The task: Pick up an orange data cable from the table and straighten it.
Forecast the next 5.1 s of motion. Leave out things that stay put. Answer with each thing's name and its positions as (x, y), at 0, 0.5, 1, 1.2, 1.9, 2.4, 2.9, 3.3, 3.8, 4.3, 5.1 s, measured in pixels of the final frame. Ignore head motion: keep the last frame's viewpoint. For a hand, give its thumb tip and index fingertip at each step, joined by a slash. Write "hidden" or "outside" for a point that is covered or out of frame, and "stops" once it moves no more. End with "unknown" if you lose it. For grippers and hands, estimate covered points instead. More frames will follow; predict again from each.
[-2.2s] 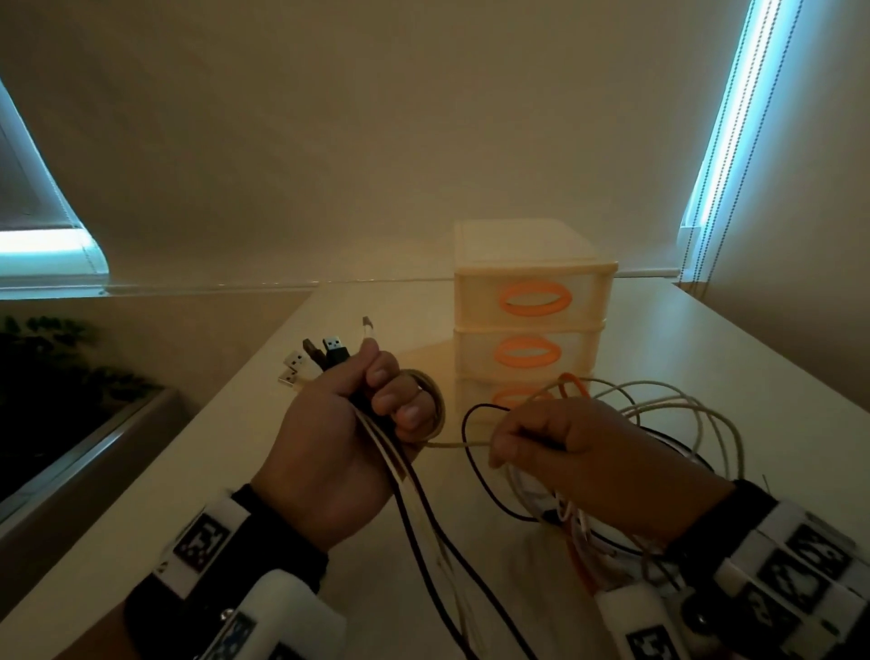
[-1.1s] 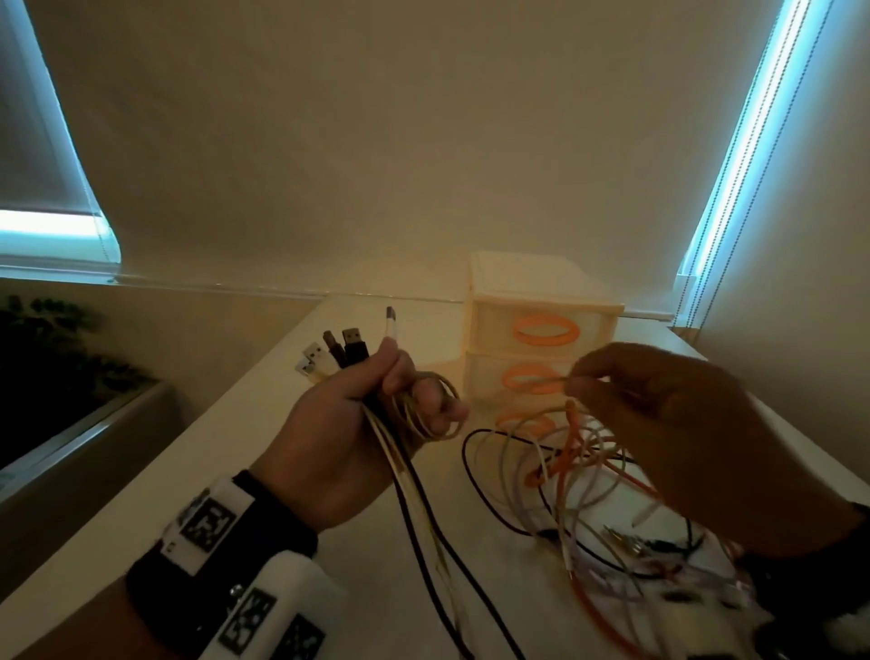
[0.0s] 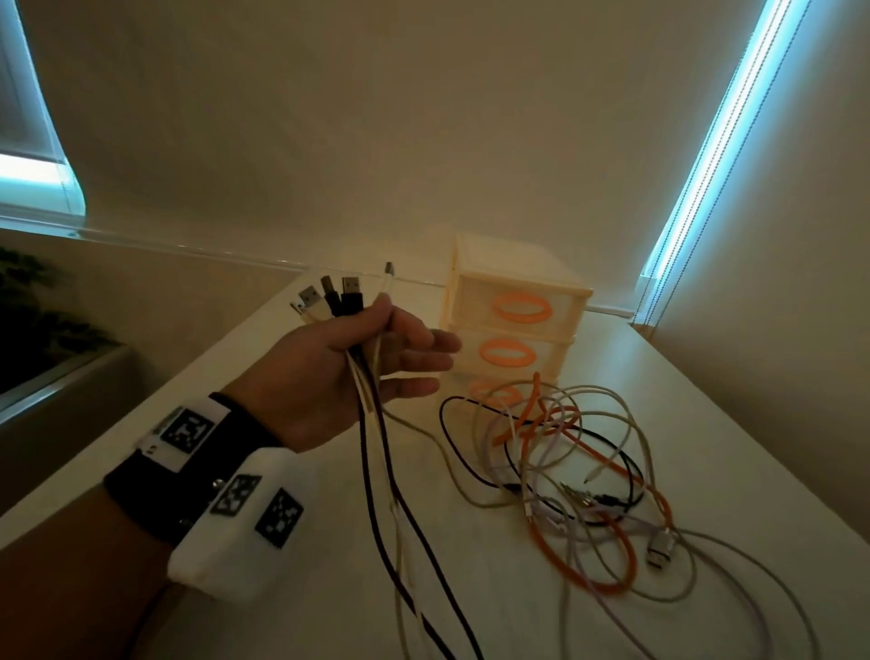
bundle of black and white data cables: hidden (392, 413) hidden hidden hidden (446, 483) (473, 516) (422, 436) (407, 463) hidden hidden
gray data cable: hidden (447, 466) hidden hidden hidden (463, 510) (491, 583) (460, 530) (425, 483) hidden hidden

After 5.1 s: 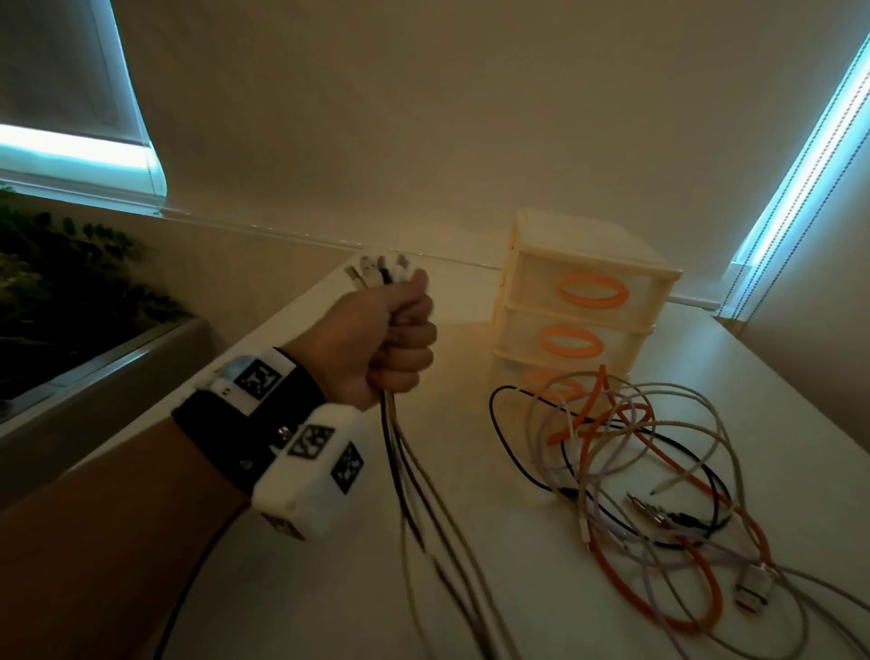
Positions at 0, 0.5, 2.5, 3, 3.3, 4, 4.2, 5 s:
bundle of black and white data cables: hidden hidden hidden hidden hidden (388, 433) (387, 432) (450, 453)
gray data cable: hidden hidden hidden hidden hidden (418, 542) (423, 537) (481, 513)
orange data cable: (586, 483) (586, 483) (586, 483) (586, 483) (586, 483) (586, 483) (592, 479) (678, 387)

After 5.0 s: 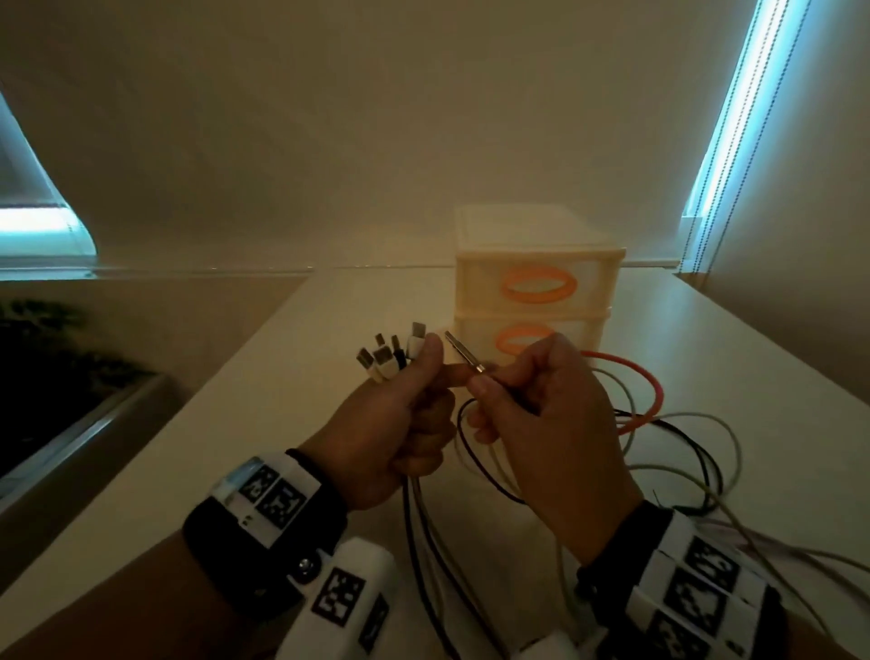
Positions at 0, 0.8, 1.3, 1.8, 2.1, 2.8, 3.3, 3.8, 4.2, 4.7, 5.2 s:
bundle of black and white data cables: (412, 497) (389, 459) (377, 436) (335, 420) (420, 453) (376, 428) (409, 482) (397, 442) (388, 437) (366, 434) (408, 445)
gray data cable: (454, 558) (466, 521) (459, 496) (467, 474) (464, 486) (459, 512) (443, 574) (477, 527) (481, 526) (464, 523) (466, 519)
orange data cable: (639, 374) (541, 375) (448, 423) (458, 391) (456, 402) (439, 414) (470, 430) (439, 404) (426, 399) (401, 383) (422, 387)
left hand: (438, 338)/(481, 385) (403, 328)/(408, 359) (367, 299)/(369, 352) (349, 278)/(347, 334) (443, 341)/(431, 402) (350, 292)/(348, 334) (459, 369)/(430, 424) (375, 308)/(374, 352) (367, 306)/(363, 351) (346, 295)/(339, 333) (366, 309)/(379, 361)
right hand: (480, 384)/(509, 385) (490, 388)/(483, 409) (452, 429)/(449, 454) (527, 370)/(550, 407) (494, 365)/(490, 381) (514, 430)/(524, 461) (524, 359)/(531, 392) (484, 416)/(503, 446) (496, 431)/(521, 462) (508, 405)/(537, 441) (466, 449)/(469, 473)

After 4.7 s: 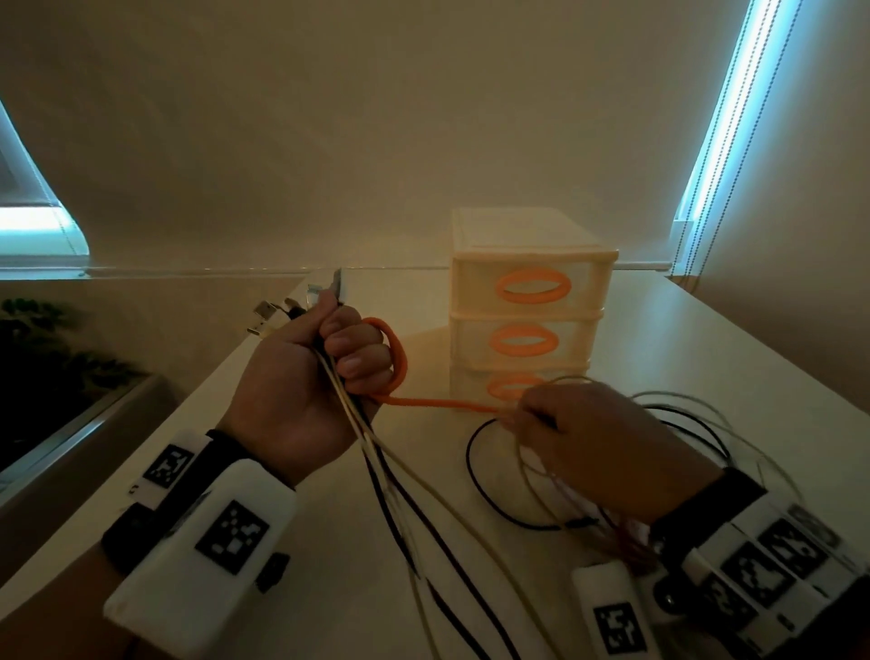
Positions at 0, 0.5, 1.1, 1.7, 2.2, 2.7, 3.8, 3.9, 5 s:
bundle of black and white data cables: (363, 433) (404, 444) (381, 435) (402, 483) (393, 445) (365, 427) (424, 457) (411, 447) hidden
gray data cable: (459, 521) (462, 517) (464, 511) (458, 598) (477, 542) (464, 529) hidden hidden hidden
orange data cable: (397, 384) (420, 388) (409, 378) (458, 422) (427, 387) (400, 367) (447, 401) (438, 390) hidden
left hand: (343, 295)/(337, 333) (364, 309)/(376, 361) (337, 292)/(343, 332) (441, 350)/(424, 416) (359, 303)/(361, 347) (328, 285)/(326, 327) (439, 349)/(448, 419) (421, 336)/(433, 396) unknown
right hand: (503, 405)/(531, 441) (462, 448)/(465, 471) (494, 432)/(500, 478) (527, 365)/(531, 402) (486, 399)/(495, 430) (501, 411)/(488, 427) (469, 397)/(483, 409) (475, 398)/(478, 411) unknown

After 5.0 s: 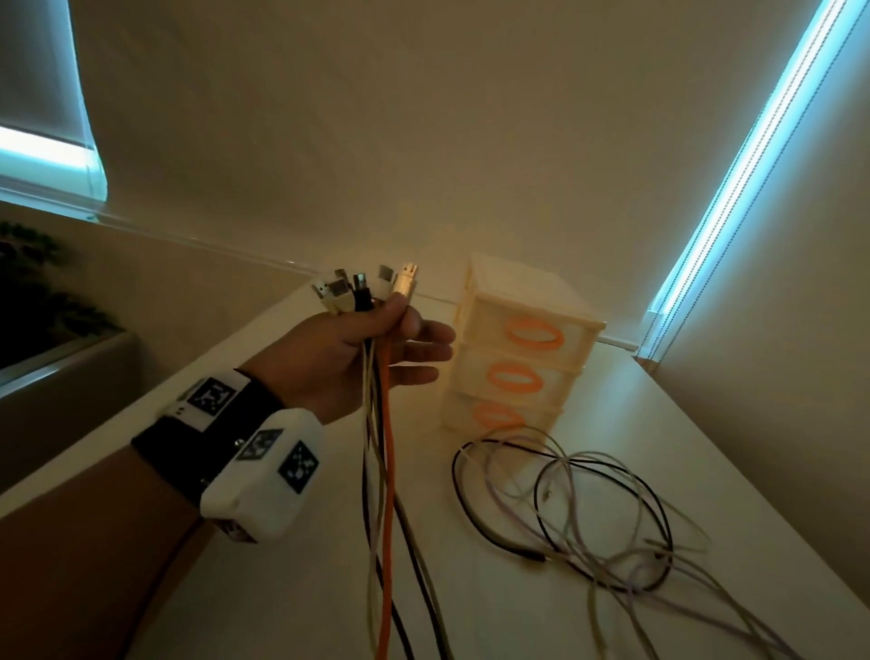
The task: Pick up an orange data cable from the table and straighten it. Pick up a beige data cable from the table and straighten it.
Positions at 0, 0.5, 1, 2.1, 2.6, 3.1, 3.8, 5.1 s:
bundle of black and white data cables: hidden (412, 429) hidden hidden (430, 516) (417, 519) (392, 468) hidden
orange data cable: hidden (442, 487) hidden hidden (456, 565) (441, 566) (424, 484) hidden

